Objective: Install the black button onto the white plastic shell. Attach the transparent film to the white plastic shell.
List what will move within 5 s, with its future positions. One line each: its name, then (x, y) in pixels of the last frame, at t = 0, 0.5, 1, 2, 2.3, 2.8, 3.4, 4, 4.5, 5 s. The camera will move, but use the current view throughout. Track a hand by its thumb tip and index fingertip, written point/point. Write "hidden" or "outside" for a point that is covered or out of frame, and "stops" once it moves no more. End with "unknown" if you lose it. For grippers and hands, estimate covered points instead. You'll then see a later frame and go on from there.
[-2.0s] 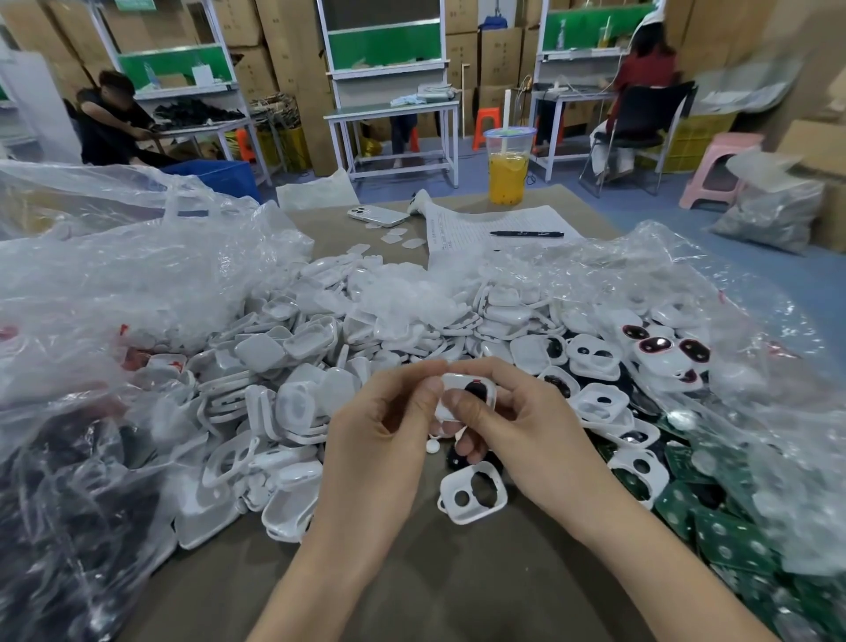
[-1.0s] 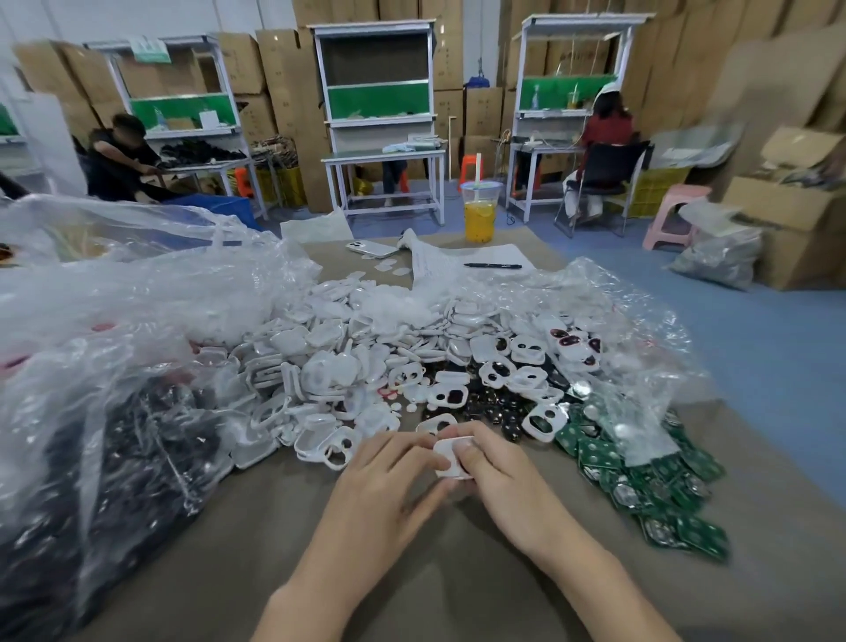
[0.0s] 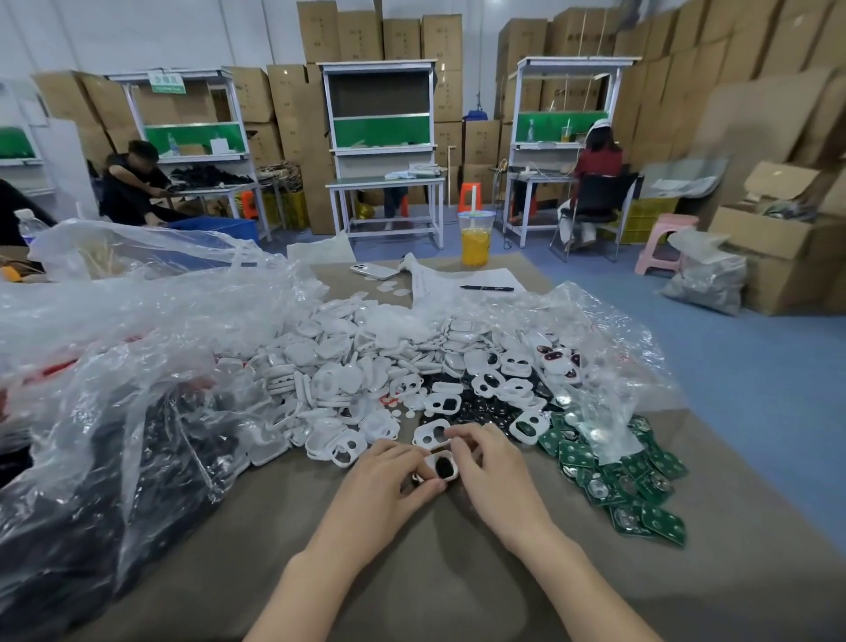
transparent film: hidden hidden (379, 418) (386, 372) (391, 366) (410, 371) stops
empty white plastic shell: hidden hidden hidden (414, 394) (430, 385) (416, 402) stops
left hand: (445, 482)/(430, 483) (344, 425)/(341, 417) (385, 420)/(368, 414) (405, 370)/(406, 348) (383, 361)/(382, 344) (399, 372)/(399, 360) (394, 370)/(396, 372) (403, 376)/(408, 383) (404, 378)/(405, 387) (397, 365)/(401, 379)
right hand: (457, 437)/(443, 433) (462, 410)/(448, 403) (460, 378)/(449, 370) (410, 381)/(401, 370) (428, 368)/(419, 357) (420, 368)/(420, 363) (421, 370)/(421, 367) (416, 375)/(413, 375) (416, 377)/(414, 375) (416, 375)/(423, 376)

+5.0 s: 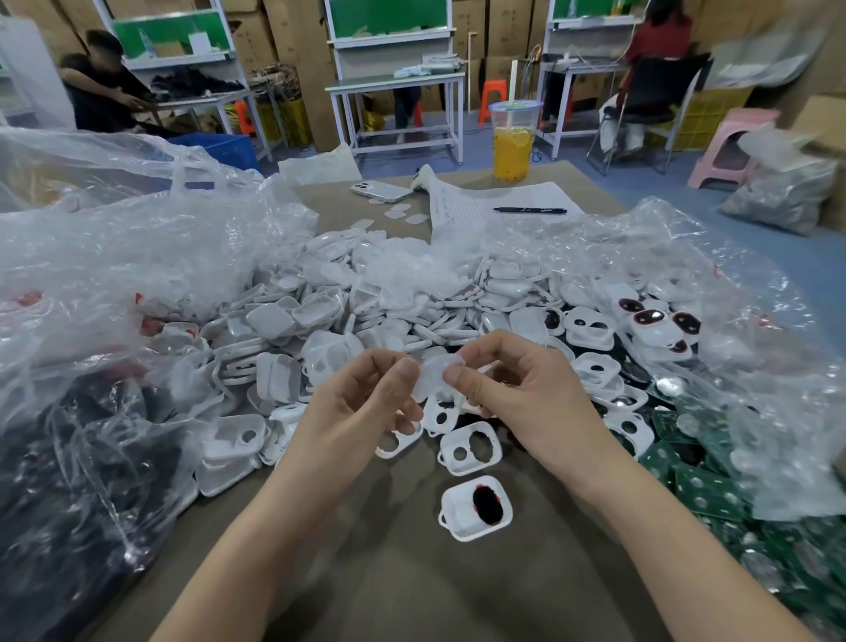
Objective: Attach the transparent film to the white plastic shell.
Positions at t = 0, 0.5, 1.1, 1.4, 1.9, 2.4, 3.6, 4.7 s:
transparent film: (435, 375) (441, 388) (476, 486) (481, 494) (489, 502) (489, 500) (491, 504) (481, 507)
left hand: (410, 362)/(417, 378) (438, 399)/(431, 404) (462, 486)/(470, 485) (469, 511)/(471, 505) (482, 525)/(485, 512) (480, 522)/(490, 511) (489, 529)/(498, 522) (479, 548)/(458, 535)
right hand: (444, 371)/(454, 371) (437, 391)/(448, 381) (519, 319)/(491, 319) (492, 437)/(474, 413) (499, 534)/(475, 447) (497, 536)/(471, 451) (495, 538)/(489, 492) (499, 539)/(501, 523)

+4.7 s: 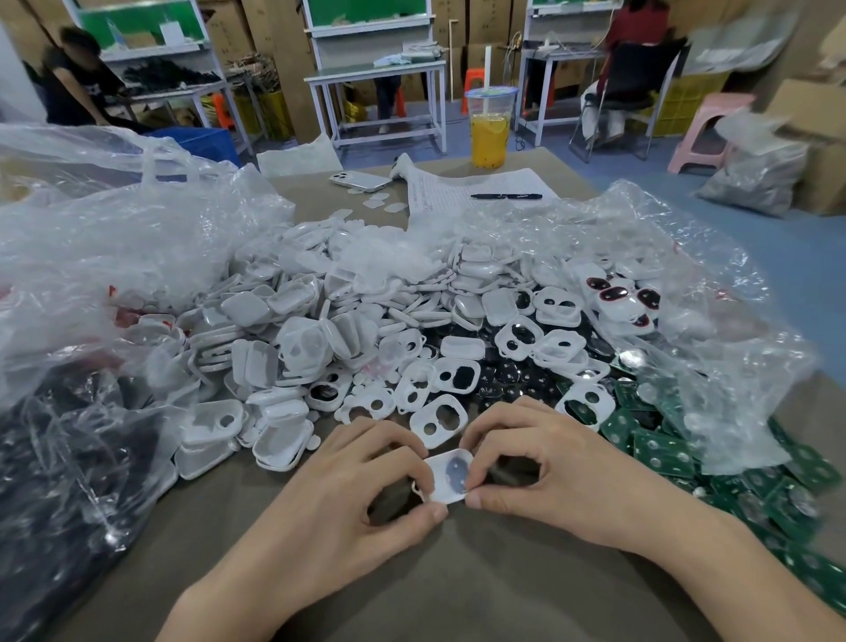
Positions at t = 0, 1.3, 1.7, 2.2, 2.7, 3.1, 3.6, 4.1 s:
empty white plastic shell: (439, 421) (439, 421) (439, 421) (439, 421) (437, 421) (439, 394) (437, 407) (437, 407)
left hand: (447, 512)/(428, 502) (443, 507)/(437, 485) (444, 506)/(439, 488) (428, 467)/(432, 459) (387, 398)/(392, 381) (387, 369)/(391, 363) (365, 358)/(371, 370) (361, 365)/(374, 371)
right hand: (466, 503)/(470, 489) (463, 502)/(454, 485) (463, 501)/(451, 479) (463, 498)/(451, 473) (444, 402)/(435, 352) (441, 371)/(437, 350) (504, 361)/(486, 345) (617, 471)/(727, 438)

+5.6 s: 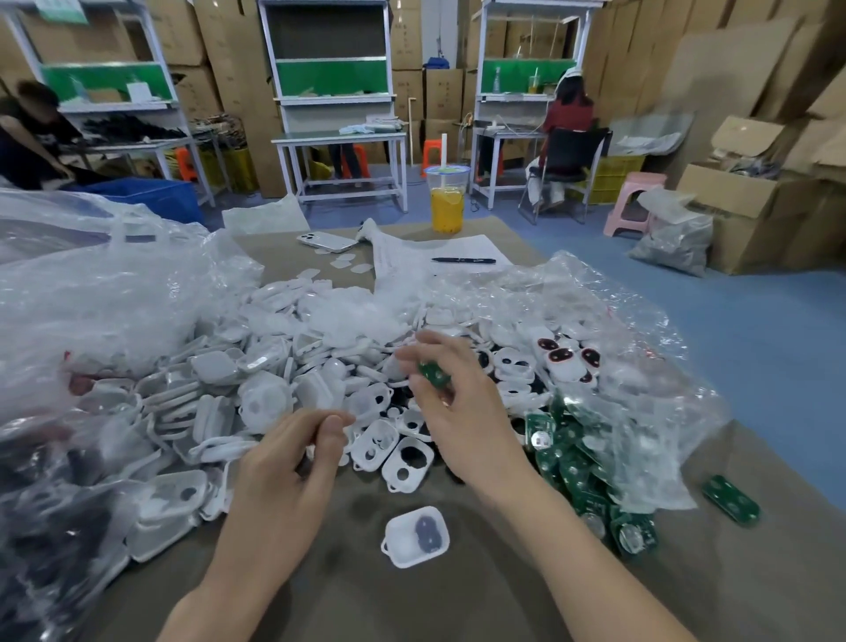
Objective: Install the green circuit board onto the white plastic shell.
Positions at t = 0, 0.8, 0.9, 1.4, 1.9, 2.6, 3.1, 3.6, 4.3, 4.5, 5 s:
green circuit board: (434, 375) (377, 418) (383, 420) (376, 426) (394, 401) (379, 423) (376, 427) (375, 430) (379, 420) (377, 416) (380, 428)
left hand: (333, 420)/(352, 426) (370, 430)/(365, 421) (364, 429)/(366, 427) (363, 422)/(351, 417) (365, 414)/(365, 414) (355, 426)/(363, 432) (348, 429)/(359, 432) (347, 428)/(358, 433) (355, 422)/(365, 417) (357, 422)/(366, 418) (357, 438)/(352, 446)
right hand: (413, 373)/(392, 353) (375, 418)/(358, 378) (390, 398)/(361, 387) (384, 416)/(375, 383) (387, 396)/(368, 392) (375, 420)/(368, 424) (369, 425)/(364, 433) (370, 425)/(364, 435) (375, 417)/(367, 418) (370, 420)/(367, 410) (367, 440)/(363, 428)

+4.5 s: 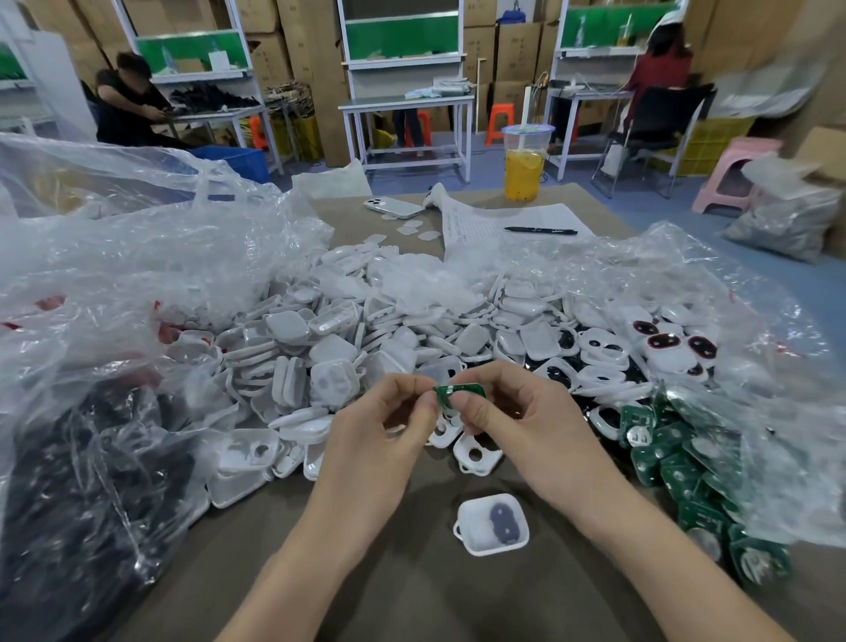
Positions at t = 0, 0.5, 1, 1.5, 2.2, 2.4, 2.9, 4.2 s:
green circuit board: (459, 393) (461, 405) (461, 402) (455, 413) (457, 414) (465, 399) (494, 364) (468, 402)
left hand: (435, 397)/(447, 393) (434, 413)/(430, 422) (434, 403)/(433, 410) (423, 395)/(437, 418) (431, 388)/(447, 414) (420, 375)/(429, 406) (467, 340)/(470, 362) (441, 383)/(463, 402)
right hand: (451, 396)/(448, 385) (446, 417)/(443, 404) (442, 415)/(444, 397) (431, 433)/(439, 422) (437, 425)/(442, 418) (459, 405)/(450, 393) (491, 360)/(485, 337) (468, 403)/(456, 387)

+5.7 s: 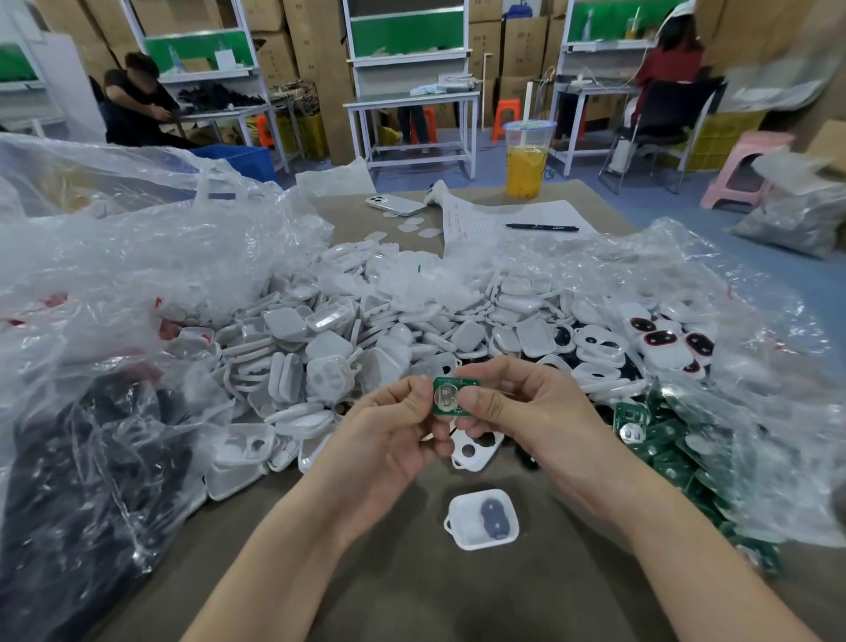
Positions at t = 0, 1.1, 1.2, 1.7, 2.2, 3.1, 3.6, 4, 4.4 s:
green circuit board: (455, 396) (450, 379) (450, 381) (449, 378) (450, 379) (460, 383) (465, 383) (460, 402) (401, 399)
left hand: (436, 383)/(466, 392) (447, 379)/(444, 366) (446, 380)/(443, 372) (446, 379)/(444, 361) (428, 375)/(435, 350) (447, 381)/(437, 342) (458, 409)/(459, 393) (454, 429)/(454, 417) (390, 411)/(403, 407)
right hand: (460, 395)/(449, 376) (472, 381)/(458, 374) (468, 384)/(457, 377) (461, 377)/(453, 364) (463, 374)/(450, 362) (463, 390)/(467, 383) (473, 367)/(464, 393) (496, 370)/(476, 396) (535, 402)/(514, 411)

